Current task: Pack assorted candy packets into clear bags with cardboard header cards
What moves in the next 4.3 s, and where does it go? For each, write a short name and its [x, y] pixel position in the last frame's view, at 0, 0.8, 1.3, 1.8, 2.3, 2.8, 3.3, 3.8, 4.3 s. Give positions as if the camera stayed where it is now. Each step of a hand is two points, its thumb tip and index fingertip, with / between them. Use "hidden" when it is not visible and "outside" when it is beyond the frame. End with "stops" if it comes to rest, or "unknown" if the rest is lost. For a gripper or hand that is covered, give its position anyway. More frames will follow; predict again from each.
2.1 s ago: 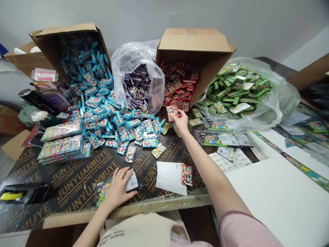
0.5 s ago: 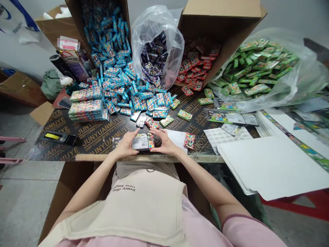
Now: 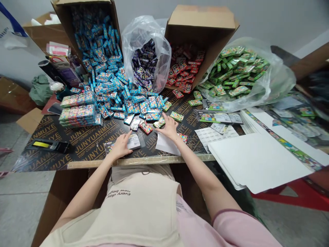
clear bag with header card: [123, 143] [118, 148] [118, 148] [123, 144] [129, 139] [141, 142] [141, 140] [143, 141] [144, 142]
green candy packet: [160, 123] [142, 139] [139, 139] [150, 135] [142, 132] [140, 129] hidden hidden hidden
left hand: [132, 149]/[132, 130] [142, 140]/[137, 140] [142, 143]/[140, 143] [134, 152]/[134, 133] [136, 146]/[133, 125] [133, 128]/[137, 131] [137, 126]/[135, 126] [141, 127]/[139, 127] [140, 129]/[143, 131]
right hand: [156, 127]/[162, 115] [145, 149]/[147, 127] [148, 138]/[148, 123] [149, 142]/[151, 127] [146, 140]/[149, 121] [144, 122]/[149, 117] [147, 125]/[147, 124] [146, 124]/[147, 126] [166, 128]/[165, 124]

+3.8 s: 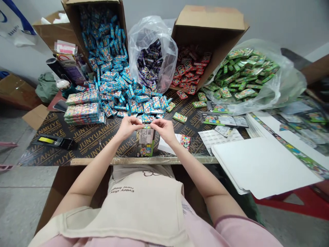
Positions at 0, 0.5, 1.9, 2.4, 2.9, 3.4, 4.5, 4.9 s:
clear bag with header card: [146, 141] [147, 141] [148, 141] [148, 142] [147, 142] [145, 141] [132, 132] [138, 139]
left hand: [145, 126]/[142, 127] [144, 129]/[147, 130] [144, 130]/[147, 131] [144, 130]/[147, 131] [144, 133]/[145, 133] [142, 130]/[145, 128] [130, 126]/[128, 117] [136, 131]/[134, 125]
right hand: [150, 124]/[151, 125] [170, 128]/[169, 124] [175, 136]/[173, 137] [176, 131]/[174, 132] [145, 129]/[149, 128] [149, 122]/[150, 119] [177, 138]/[174, 138] [177, 139]/[175, 136]

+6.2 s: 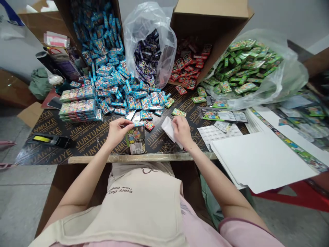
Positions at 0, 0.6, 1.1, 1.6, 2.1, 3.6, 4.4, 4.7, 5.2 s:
clear bag with header card: [136, 139] [138, 142] [138, 142] [138, 142] [138, 142] [75, 105] stops
white label sheet: [171, 130] [200, 121] [200, 121] [200, 121] [200, 121] [147, 138] [144, 128] [144, 133] [145, 141]
left hand: [134, 125]/[133, 126] [136, 132]/[136, 130] [135, 132]/[137, 131] [133, 131]/[132, 134] [136, 131]/[131, 134] [142, 132]/[140, 124] [138, 131]/[128, 117] [138, 133]/[132, 128] [138, 131]/[136, 132]
right hand: [174, 123]/[172, 124] [140, 127]/[143, 117] [142, 132]/[140, 125] [133, 127]/[138, 129] [132, 128]/[137, 128] [153, 137]/[148, 133] [165, 128]/[166, 114] [153, 134]/[151, 129] [154, 133]/[154, 132]

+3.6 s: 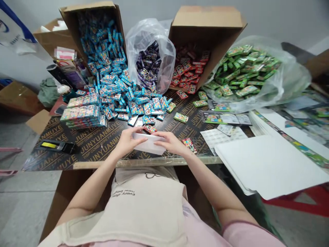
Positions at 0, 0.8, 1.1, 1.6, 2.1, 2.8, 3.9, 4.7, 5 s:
red candy packet: [150, 128] [150, 128] [150, 128] [150, 128] [150, 128] [150, 128] [158, 129] [147, 128] [147, 128]
white label sheet: [150, 143] [146, 134] [146, 138] [148, 146] [162, 148] [187, 147] stops
red candy packet: [189, 145] [189, 145] [189, 145] [189, 145] [199, 141] [213, 135] [189, 139] stops
clear bag with header card: hidden hidden hidden [227, 118] [227, 118] [227, 118] [212, 102] [137, 152] [138, 153]
left hand: [144, 137]/[143, 130] [140, 136]/[130, 123] [141, 139]/[135, 134] [141, 137]/[139, 137] [154, 139]/[150, 138] [174, 134]/[173, 135] [169, 138]/[164, 118] [141, 144]/[149, 140] [143, 147]/[147, 145]
right hand: [155, 142]/[151, 138] [167, 133]/[167, 119] [155, 139]/[153, 135] [156, 138]/[156, 137] [170, 138]/[170, 140] [207, 139]/[215, 131] [213, 109]/[212, 98] [143, 140]/[149, 138] [144, 145]/[141, 134]

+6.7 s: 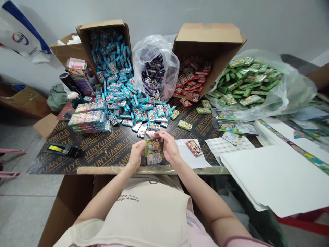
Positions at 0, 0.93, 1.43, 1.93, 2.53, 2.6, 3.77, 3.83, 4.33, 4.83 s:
clear bag with header card: [154, 150] [156, 154] [157, 157] [126, 147] [122, 148] [122, 148] [130, 150] stops
blue candy packets: hidden hidden hidden [153, 123] [148, 145] [149, 147] [152, 149] [152, 149] [152, 154] [147, 150]
left hand: [148, 142]/[151, 142] [153, 145]/[153, 146] [156, 147]/[157, 139] [114, 143]/[110, 137] [148, 147]/[144, 139] [149, 147]/[144, 139] [140, 157]/[139, 134] [141, 158]/[139, 134] [141, 163]/[137, 135] [141, 159]/[137, 134]
right hand: [160, 133]/[157, 134] [159, 141]/[159, 142] [161, 147]/[159, 140] [154, 130]/[153, 121] [153, 154]/[150, 139] [152, 157]/[151, 137] [152, 158]/[150, 140] [152, 158]/[150, 141] [152, 162]/[151, 147] [150, 157]/[149, 141]

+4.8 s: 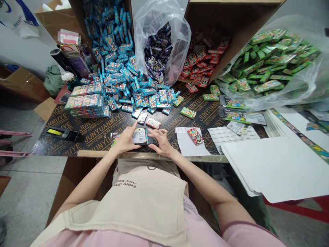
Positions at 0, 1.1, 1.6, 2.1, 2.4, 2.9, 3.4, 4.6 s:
clear bag with header card: [131, 137] [129, 135] [129, 135] [129, 136] [122, 135] [122, 137] [122, 138] [125, 135]
blue candy packets: [146, 137] [142, 130] [142, 129] hidden hidden hidden hidden hidden
purple candy packet: [142, 117] [142, 117] [142, 117] [142, 117] [142, 117] [142, 118] [143, 124] [145, 133]
left hand: [140, 145]/[136, 120] [140, 141]/[132, 119] [140, 140]/[130, 119] [141, 141]/[131, 120] [135, 142]/[136, 124] [137, 129]/[137, 123] [136, 128]/[136, 126] [135, 143]/[133, 120]
right hand: [149, 143]/[149, 127] [144, 136]/[147, 137] [143, 136]/[148, 137] [143, 138]/[144, 135] [145, 120]/[148, 110] [142, 124]/[141, 113] [146, 116]/[141, 114] [146, 142]/[149, 122]

